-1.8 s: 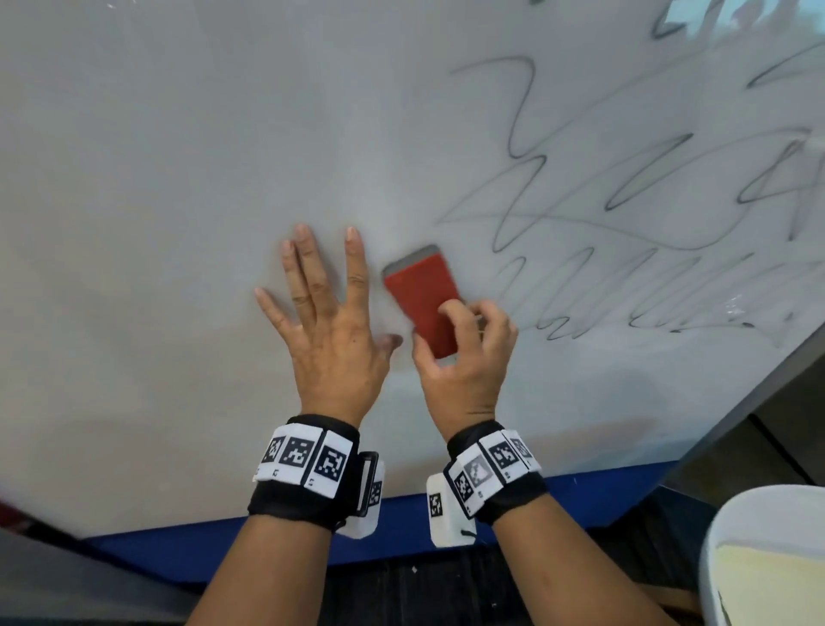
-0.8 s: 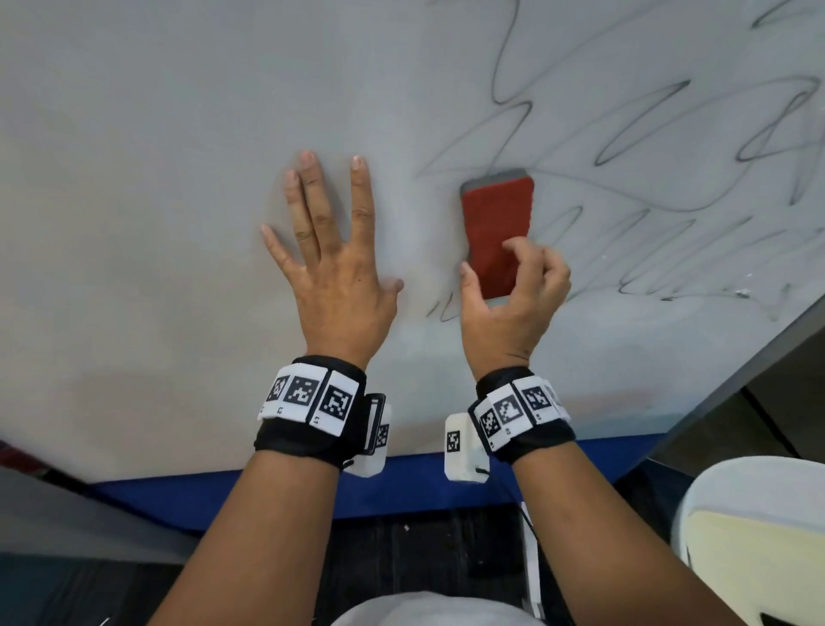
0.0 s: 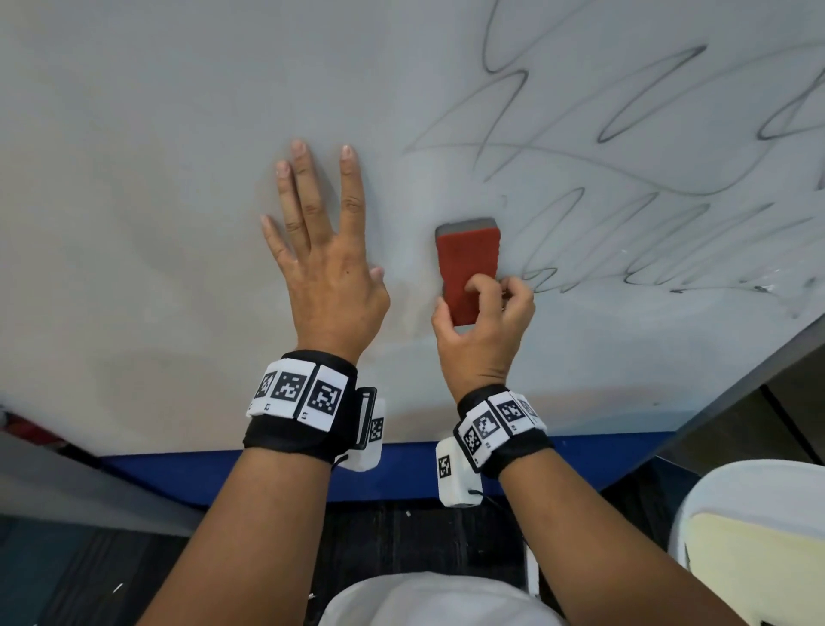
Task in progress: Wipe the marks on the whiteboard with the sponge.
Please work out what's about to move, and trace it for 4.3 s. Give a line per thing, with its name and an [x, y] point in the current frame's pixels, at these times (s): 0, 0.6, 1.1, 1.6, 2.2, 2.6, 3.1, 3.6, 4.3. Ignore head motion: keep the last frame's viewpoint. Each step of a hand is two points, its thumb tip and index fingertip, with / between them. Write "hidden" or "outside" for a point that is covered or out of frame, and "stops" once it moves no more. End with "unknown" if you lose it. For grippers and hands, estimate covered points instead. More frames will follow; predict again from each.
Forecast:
red and grey sponge eraser: [469, 274] [528, 250] [601, 247] [547, 249] [621, 236] [610, 252] [570, 262] [631, 251] [673, 253]
left hand: [371, 272]/[339, 155] [430, 277]/[380, 170] [450, 278]/[405, 173] [469, 279]/[430, 175] [489, 282]/[474, 179] [497, 281]/[478, 181] [500, 280]/[479, 181] [510, 287]/[530, 193] [533, 289]/[543, 194]
right hand: [441, 301]/[466, 283] [509, 284]/[527, 268] [556, 276]/[583, 269] [527, 285]/[545, 274] [580, 271]/[636, 247] [572, 285]/[620, 262] [556, 295]/[593, 269] [585, 278]/[633, 264] [628, 281]/[682, 263]

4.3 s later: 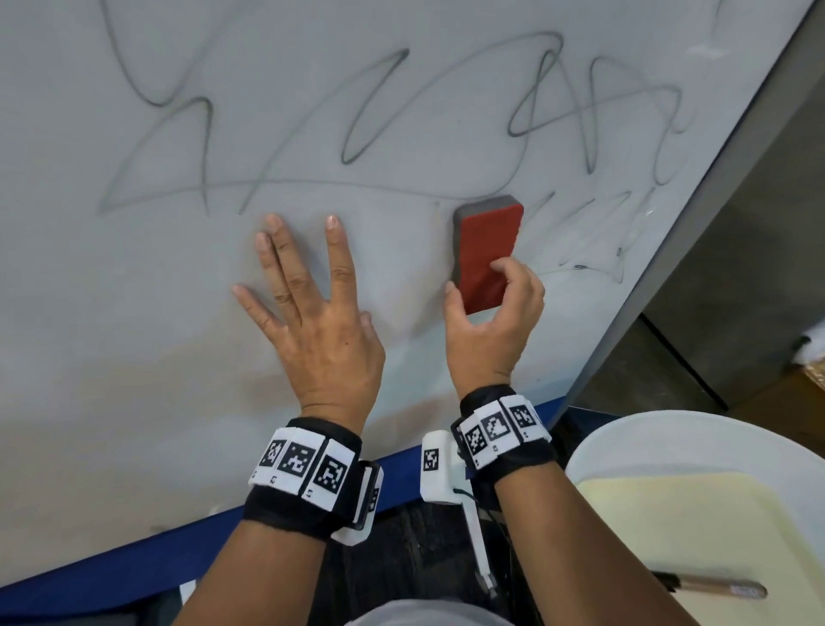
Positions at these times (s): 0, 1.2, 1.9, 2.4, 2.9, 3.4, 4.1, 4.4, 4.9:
red and grey sponge eraser: [485, 254] [523, 239] [538, 244] [565, 239] [501, 247] [578, 232] [604, 226] [613, 259] [609, 285]
left hand: [360, 317]/[322, 222] [403, 288]/[387, 190] [404, 286]/[387, 199] [448, 297]/[435, 203] [447, 293]/[431, 199] [447, 291]/[433, 199] [447, 292]/[438, 201] [444, 289]/[441, 201] [459, 295]/[487, 206]
right hand: [453, 288]/[493, 263] [485, 275]/[524, 253] [498, 278]/[540, 257] [522, 269]/[563, 251] [485, 286]/[514, 260] [536, 263]/[575, 246] [560, 250]/[601, 240] [581, 260]/[610, 264] [596, 275]/[611, 287]

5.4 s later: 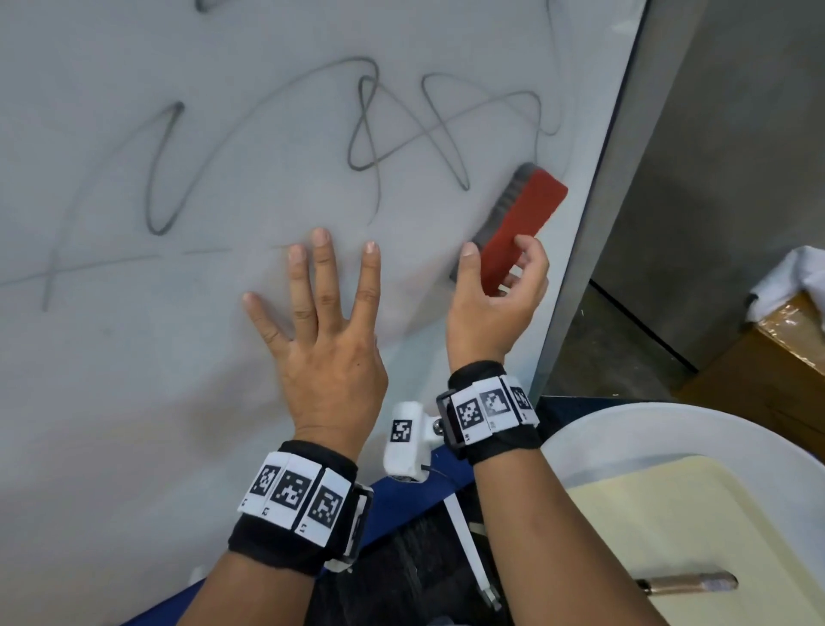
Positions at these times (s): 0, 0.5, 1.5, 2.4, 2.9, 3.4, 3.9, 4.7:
red and grey sponge eraser: [514, 228] [455, 223] [274, 228] [49, 298] outside outside outside outside
left hand: [355, 332]/[361, 245] [317, 339]/[223, 251] [177, 356]/[90, 305] [86, 286]/outside outside outside outside outside
right hand: [473, 247]/[514, 236] [409, 260]/[453, 237] [239, 288]/[273, 248] [202, 338]/[137, 329] [230, 263]/[293, 178] [230, 271]/[291, 185] [239, 277]/[286, 203] [162, 225]/[156, 121]

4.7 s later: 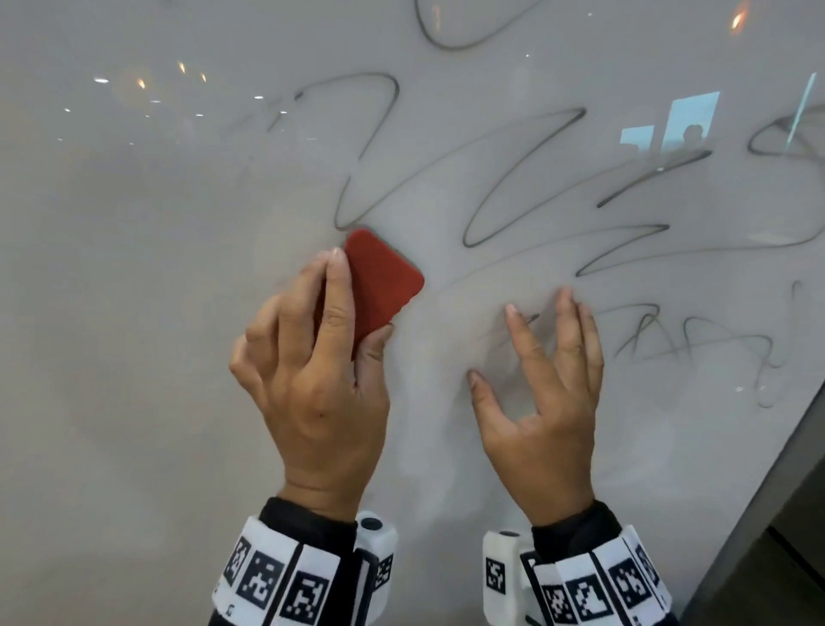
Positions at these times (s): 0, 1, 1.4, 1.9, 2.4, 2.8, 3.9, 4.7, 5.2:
red and grey sponge eraser: [362, 294] [358, 281] [320, 252] [375, 275] [348, 186] [287, 114] [315, 36] [350, 74] outside
left hand: [381, 318]/[330, 264] [365, 310]/[331, 242] [338, 292]/[299, 211] [389, 299]/[388, 222] [365, 225]/[357, 123] [319, 171]/[265, 48] [338, 96]/outside [364, 114]/outside [335, 2]/outside
right hand: [478, 372]/[510, 315] [451, 356]/[487, 273] [453, 356]/[488, 271] [462, 348]/[491, 266] [467, 322]/[485, 234] [464, 319]/[480, 233] [439, 244]/[457, 138] [439, 247]/[458, 147] [440, 248]/[455, 152]

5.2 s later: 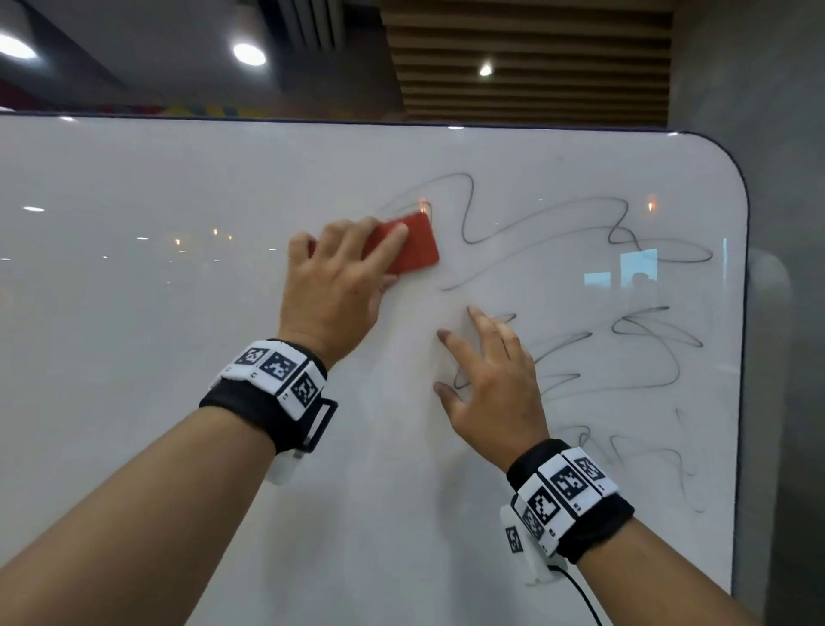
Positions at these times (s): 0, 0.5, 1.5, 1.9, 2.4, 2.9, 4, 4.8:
red and grey sponge eraser: [379, 249] [361, 189] [449, 203] [465, 211] [453, 233] [506, 213] [521, 214] [529, 209]
left hand: [386, 273]/[393, 226] [378, 214]/[367, 163] [409, 284]/[338, 198] [412, 288]/[357, 213] [412, 287]/[358, 217] [420, 303]/[384, 242] [419, 308]/[387, 251] [417, 309]/[387, 254]
right hand: [439, 390]/[446, 335] [439, 390]/[445, 336] [435, 241]/[459, 204] [453, 248]/[474, 211] [453, 270]/[468, 234] [488, 253]/[512, 219] [505, 257]/[525, 221] [515, 253]/[535, 216]

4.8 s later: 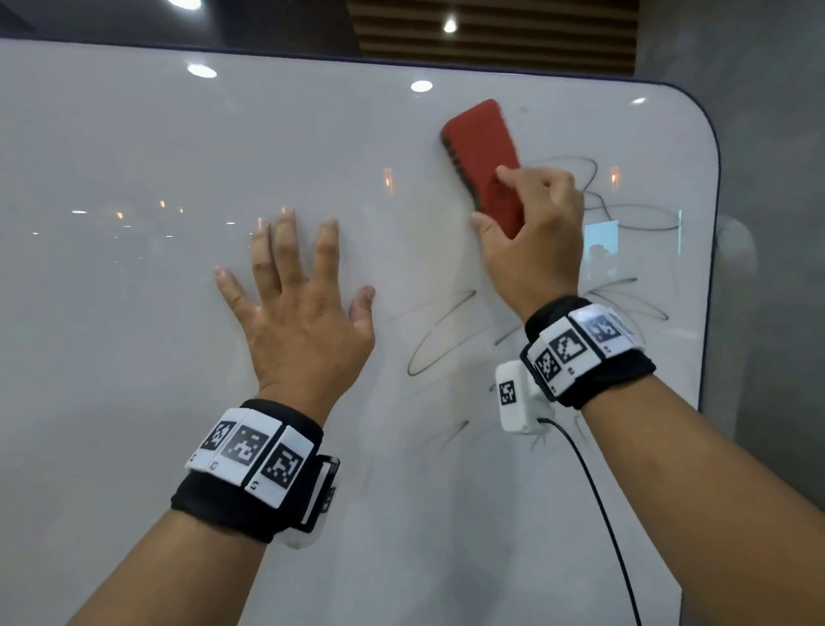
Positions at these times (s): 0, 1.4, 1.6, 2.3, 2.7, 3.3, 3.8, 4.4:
red and grey sponge eraser: [489, 168] [518, 161] [462, 190] [510, 176] [508, 188] [551, 174] [570, 177] [518, 196]
left hand: [362, 288]/[324, 222] [433, 268]/[382, 168] [435, 268]/[382, 169] [475, 272]/[437, 153] [475, 271]/[437, 153] [474, 270]/[438, 155] [476, 260]/[436, 153] [489, 249]/[454, 150]
right hand: [473, 220]/[495, 177] [506, 218]/[523, 167] [473, 245]/[478, 194] [500, 228]/[517, 180] [500, 237]/[517, 190] [542, 223]/[556, 177] [551, 218]/[571, 180] [523, 249]/[528, 204]

